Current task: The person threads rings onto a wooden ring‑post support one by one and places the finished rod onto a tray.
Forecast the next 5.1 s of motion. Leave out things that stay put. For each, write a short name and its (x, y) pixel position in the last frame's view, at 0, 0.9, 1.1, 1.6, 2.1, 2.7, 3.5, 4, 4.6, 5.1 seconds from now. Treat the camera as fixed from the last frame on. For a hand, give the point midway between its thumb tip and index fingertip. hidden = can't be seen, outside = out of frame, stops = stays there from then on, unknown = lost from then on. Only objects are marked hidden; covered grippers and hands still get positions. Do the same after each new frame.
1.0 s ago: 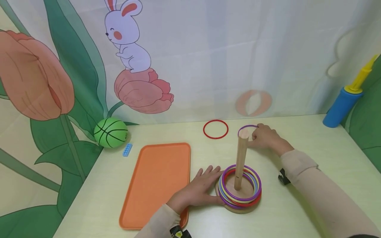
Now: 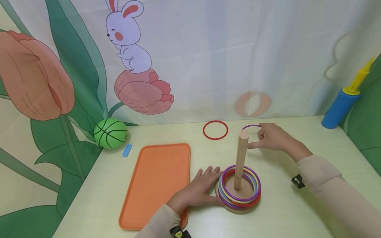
purple plastic ring: (254, 136) (253, 134) (253, 133) (253, 128) (258, 119) (261, 112) (251, 124) (248, 140) (247, 156) (245, 164)
right hand: (251, 143) (254, 143) (255, 143) (256, 138) (262, 131) (267, 127) (258, 141) (257, 155) (255, 171) (250, 179)

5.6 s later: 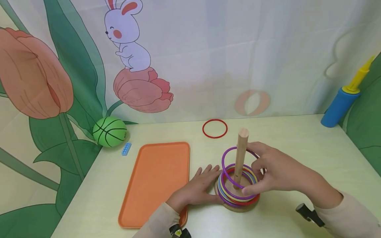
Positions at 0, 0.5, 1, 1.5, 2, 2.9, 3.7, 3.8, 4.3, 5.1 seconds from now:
purple plastic ring: (244, 169) (241, 175) (240, 180) stops
right hand: (249, 182) (246, 187) (245, 191) (246, 192) (243, 191) (253, 172) (238, 147) (236, 145) (224, 140) (226, 142)

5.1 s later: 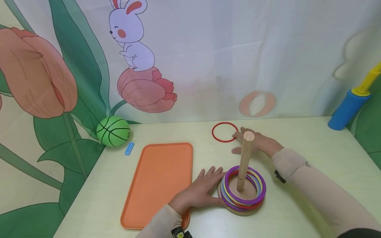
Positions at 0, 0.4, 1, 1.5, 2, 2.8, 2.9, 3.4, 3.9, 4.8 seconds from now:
red plastic ring: (225, 132) (238, 142) (242, 145) (245, 140) (248, 133) (246, 131) (246, 130) (247, 129) (248, 126) (252, 118)
right hand: (230, 143) (236, 150) (239, 148) (246, 143) (252, 141) (248, 141) (248, 141) (249, 139) (254, 135) (255, 132)

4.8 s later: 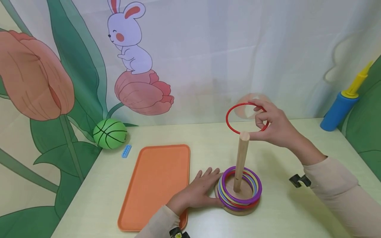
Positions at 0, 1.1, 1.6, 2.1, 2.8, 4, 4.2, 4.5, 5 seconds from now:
red plastic ring: (247, 119) (253, 112) (255, 114) (246, 128) (247, 147) (249, 168) (249, 170) (250, 172) (247, 178)
right hand: (250, 132) (256, 129) (260, 133) (254, 146) (252, 161) (252, 176) (251, 178) (251, 181) (247, 184)

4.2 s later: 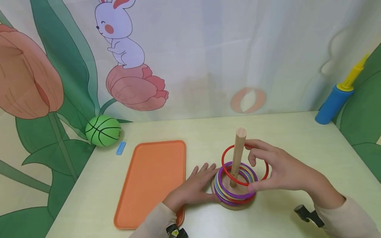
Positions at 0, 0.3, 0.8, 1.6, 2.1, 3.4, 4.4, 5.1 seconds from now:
red plastic ring: (245, 165) (246, 168) (243, 174) (248, 169) (246, 172) (239, 179) stops
right hand: (247, 173) (247, 176) (243, 179) (248, 176) (247, 178) (240, 185) (236, 175) (226, 161)

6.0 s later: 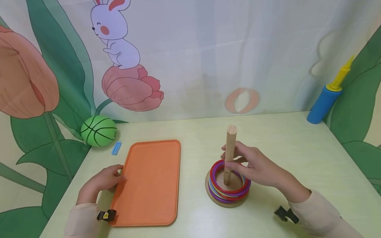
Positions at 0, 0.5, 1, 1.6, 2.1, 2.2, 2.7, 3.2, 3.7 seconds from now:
purple plastic ring: (230, 180) (230, 179) (231, 176) (232, 172) (233, 169) (233, 169) (231, 169) (229, 169) hidden
red plastic ring: (230, 177) (230, 177) (231, 173) (232, 168) (233, 166) (233, 166) (231, 166) (230, 166) hidden
wooden post with stacked rings: (228, 171) (228, 171) (229, 167) (230, 162) (231, 159) (231, 159) (230, 159) (227, 160) hidden
orange tray: (148, 181) (148, 181) (154, 182) (170, 183) (185, 180) (188, 180) (203, 180) (220, 181) hidden
left hand: (130, 168) (130, 169) (135, 169) (150, 168) (161, 168) (164, 169) (177, 168) (191, 166) unknown
right hand: (222, 156) (223, 157) (223, 154) (226, 149) (227, 146) (227, 146) (225, 145) (223, 145) unknown

